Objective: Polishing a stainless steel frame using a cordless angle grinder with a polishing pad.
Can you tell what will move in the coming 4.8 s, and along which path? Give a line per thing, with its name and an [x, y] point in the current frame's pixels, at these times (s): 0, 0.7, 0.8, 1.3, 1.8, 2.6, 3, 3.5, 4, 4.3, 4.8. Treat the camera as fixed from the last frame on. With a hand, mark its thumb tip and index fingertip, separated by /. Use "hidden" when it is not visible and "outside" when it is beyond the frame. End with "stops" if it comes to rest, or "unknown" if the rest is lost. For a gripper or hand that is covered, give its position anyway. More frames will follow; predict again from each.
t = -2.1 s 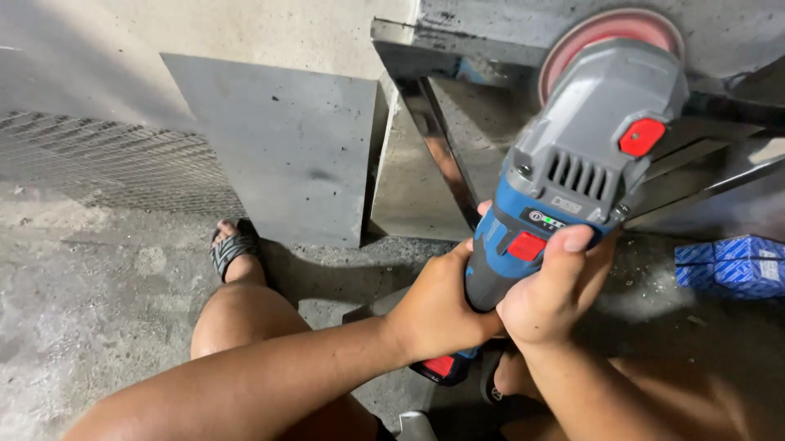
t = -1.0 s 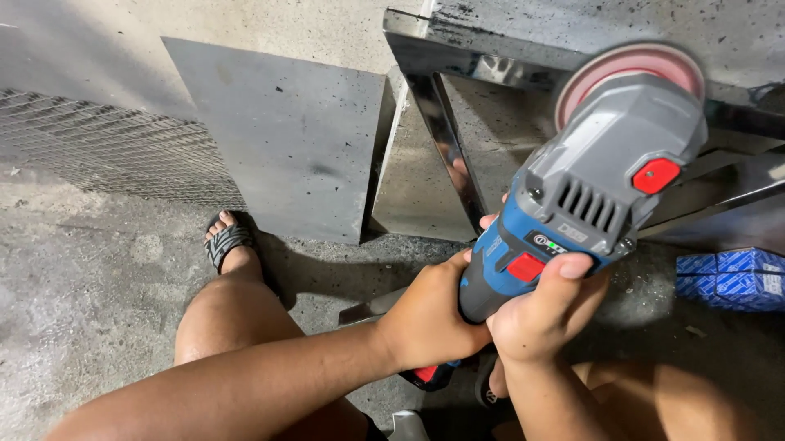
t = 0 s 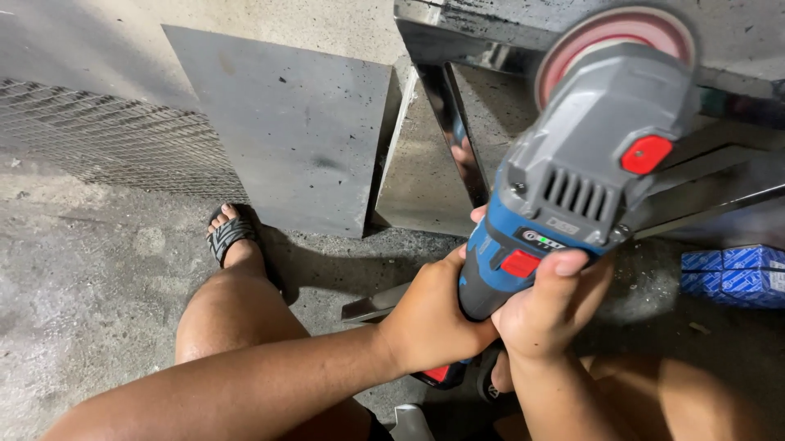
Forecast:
blue and gray cordless angle grinder: [567, 202] [589, 208] [575, 205] [589, 208] [542, 203] [566, 204] [621, 212] [602, 207] [625, 205] [575, 207] [575, 212]
left hand: [504, 314]/[505, 265] [507, 315]/[509, 266] [507, 314]/[509, 266] [500, 315]/[504, 266] [498, 310]/[496, 265] [501, 311]/[506, 269] [528, 316]/[540, 268] [527, 310]/[531, 263] [519, 314]/[531, 264] [510, 313]/[511, 272] [495, 317]/[509, 274]
right hand: [568, 257]/[513, 212] [579, 251]/[582, 196] [564, 252]/[573, 199] [590, 256]/[545, 195] [545, 254]/[529, 200] [564, 253]/[551, 202] [624, 260]/[601, 202] [620, 261]/[537, 217] [649, 260]/[563, 203] [588, 260]/[538, 209] [569, 253]/[560, 201]

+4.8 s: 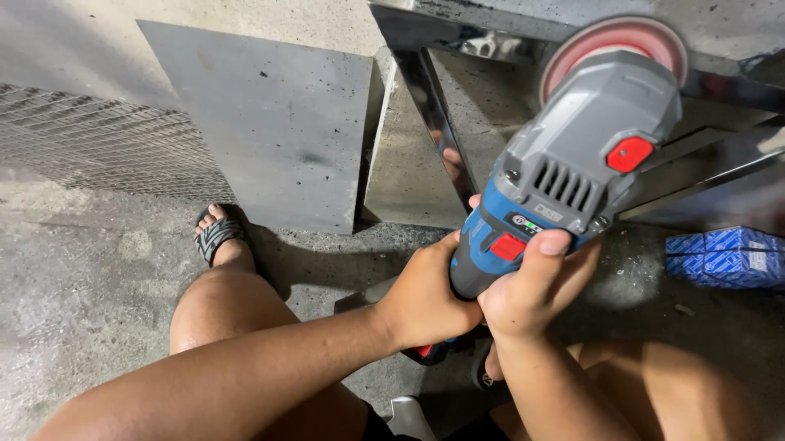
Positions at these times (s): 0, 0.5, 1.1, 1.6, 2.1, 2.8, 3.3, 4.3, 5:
blue and gray cordless angle grinder: [554, 192] [508, 195] [536, 188] [546, 192] [526, 191] [527, 189] [560, 190] [582, 194] [565, 198]
left hand: [481, 300]/[494, 258] [477, 302]/[477, 262] [481, 299]/[481, 260] [480, 302]/[484, 263] [485, 298]/[485, 259] [484, 301]/[483, 257] [490, 300]/[497, 259] [505, 301]/[510, 259] [503, 299]/[503, 263]
right hand: [546, 229]/[538, 181] [518, 243]/[524, 168] [539, 234]/[513, 186] [559, 240]/[489, 204] [541, 231]/[555, 165] [543, 235]/[557, 169] [578, 239]/[567, 184] [604, 240]/[535, 198] [589, 242]/[532, 195]

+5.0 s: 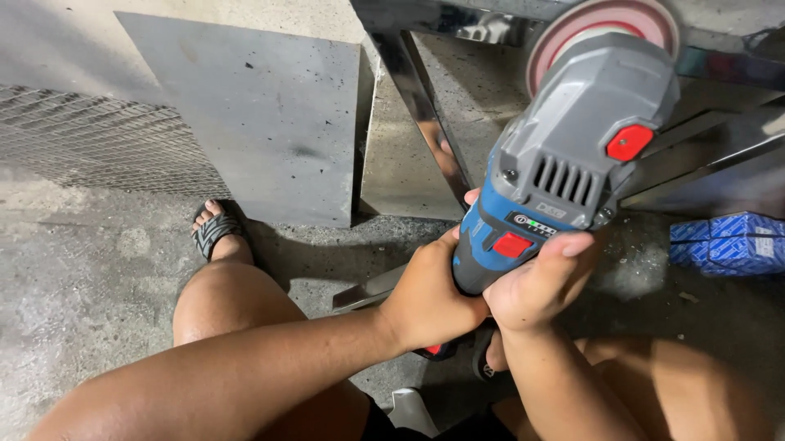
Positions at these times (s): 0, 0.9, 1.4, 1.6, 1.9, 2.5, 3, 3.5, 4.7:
blue and gray cordless angle grinder: [556, 187] [559, 188] [591, 189] [577, 184] [586, 186] [575, 183] [581, 174] [602, 167] [563, 176]
left hand: [494, 292]/[494, 255] [493, 292]/[496, 252] [503, 295]/[512, 254] [507, 293]/[511, 251] [503, 294]/[507, 249] [508, 294]/[504, 251] [514, 288]/[511, 242] stops
right hand: [578, 233]/[521, 184] [576, 236]/[501, 195] [609, 238]/[558, 188] [602, 234]/[531, 188] [603, 236]/[539, 191] [596, 230]/[519, 192] [612, 226]/[527, 180] [628, 220]/[563, 165] [590, 224]/[592, 151]

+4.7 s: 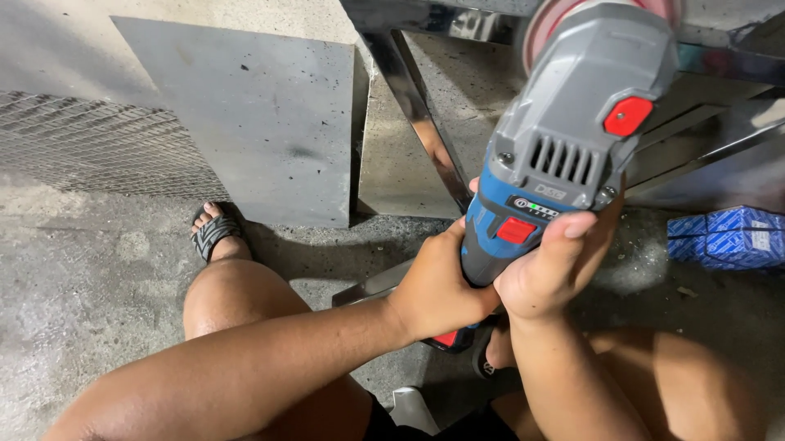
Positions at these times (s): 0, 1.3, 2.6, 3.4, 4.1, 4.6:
blue and gray cordless angle grinder: [554, 169] [611, 171] [610, 185] [599, 185] [552, 184] [655, 181]
left hand: [505, 280]/[503, 235] [524, 283]/[527, 239] [533, 287]/[533, 247] [527, 291]/[528, 253] [520, 285]/[513, 245] [531, 287]/[540, 239]
right hand: [579, 213]/[582, 144] [634, 215]/[587, 163] [629, 226]/[584, 178] [619, 230]/[608, 176] [585, 232]/[597, 154] [684, 224]/[618, 166]

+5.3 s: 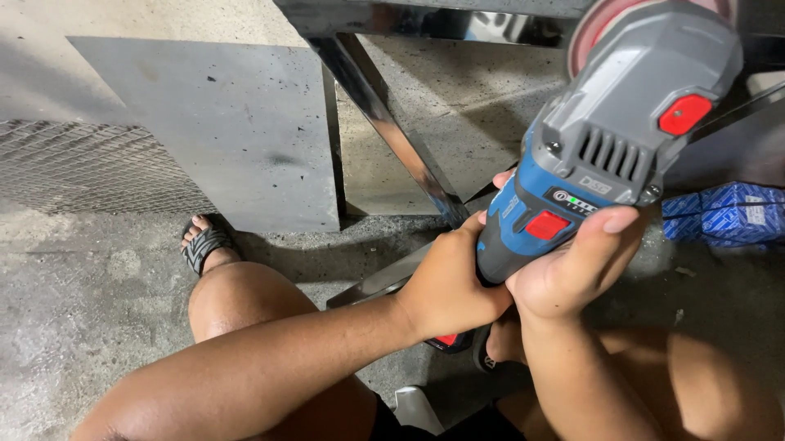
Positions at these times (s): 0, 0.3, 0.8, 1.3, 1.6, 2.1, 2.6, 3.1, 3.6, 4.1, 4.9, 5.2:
blue and gray cordless angle grinder: [596, 162] [597, 163] [579, 161] [611, 161] [565, 165] [672, 186] [661, 236] [663, 205] [622, 187] [617, 178] [625, 172] [603, 170]
left hand: [513, 280]/[512, 237] [514, 281]/[512, 235] [502, 276]/[504, 229] [509, 283]/[517, 238] [512, 278]/[509, 228] [550, 341]/[529, 252] [565, 342]/[544, 262] [559, 313]/[536, 236] [548, 311]/[518, 251] [546, 305]/[511, 254] [546, 299]/[507, 254] [537, 295]/[501, 246]
right hand: [614, 207]/[582, 152] [618, 211]/[554, 164] [596, 208]/[524, 169] [623, 207]/[597, 150] [590, 218]/[572, 158] [758, 245]/[611, 169] [727, 290]/[669, 203] [567, 225]/[775, 161] [546, 208]/[726, 149] [540, 203]/[712, 139] [543, 193]/[720, 137] [526, 198]/[697, 131]

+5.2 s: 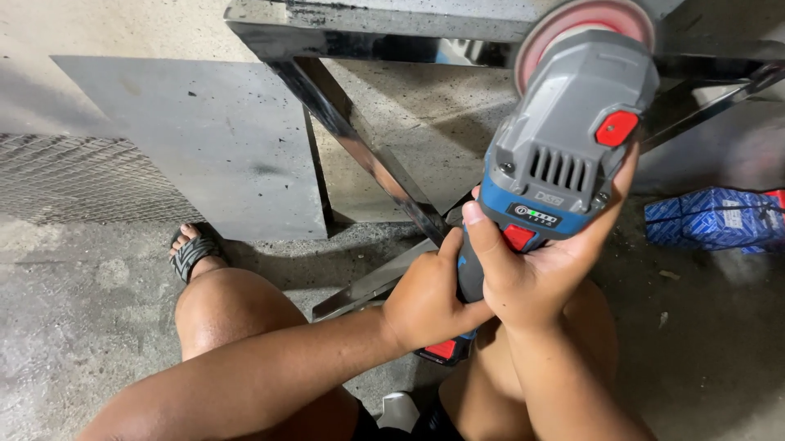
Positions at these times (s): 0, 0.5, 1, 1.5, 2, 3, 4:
blue and gray cordless angle grinder: [552, 178] [569, 178] [579, 178] [562, 184] [560, 185] [587, 185] [597, 198]
left hand: [500, 297]/[469, 250] [505, 298]/[474, 254] [509, 295]/[478, 252] [507, 295]/[473, 250] [507, 295]/[473, 252] [512, 297]/[476, 259] [511, 311]/[480, 262]
right hand: [478, 205]/[624, 142] [491, 197]/[646, 144] [500, 196]/[650, 142] [488, 205]/[633, 146] [487, 207]/[630, 144] [510, 198]/[661, 162] [522, 209]/[673, 162]

